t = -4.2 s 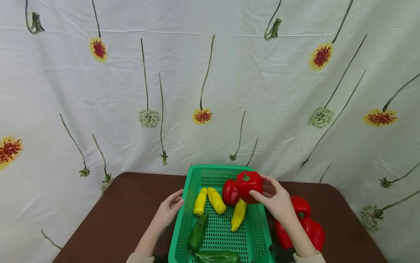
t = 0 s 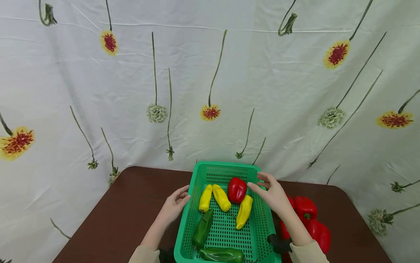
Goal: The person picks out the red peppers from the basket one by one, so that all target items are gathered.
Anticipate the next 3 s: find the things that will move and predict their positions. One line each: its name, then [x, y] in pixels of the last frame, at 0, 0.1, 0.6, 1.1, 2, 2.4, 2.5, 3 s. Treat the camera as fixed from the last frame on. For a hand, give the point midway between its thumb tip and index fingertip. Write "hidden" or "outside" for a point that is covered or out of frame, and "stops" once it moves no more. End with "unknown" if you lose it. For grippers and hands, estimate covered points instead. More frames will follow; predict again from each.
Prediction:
right hand: [245, 177] [240, 176] [229, 175] [229, 180] [227, 186] [224, 183] [225, 182] unknown

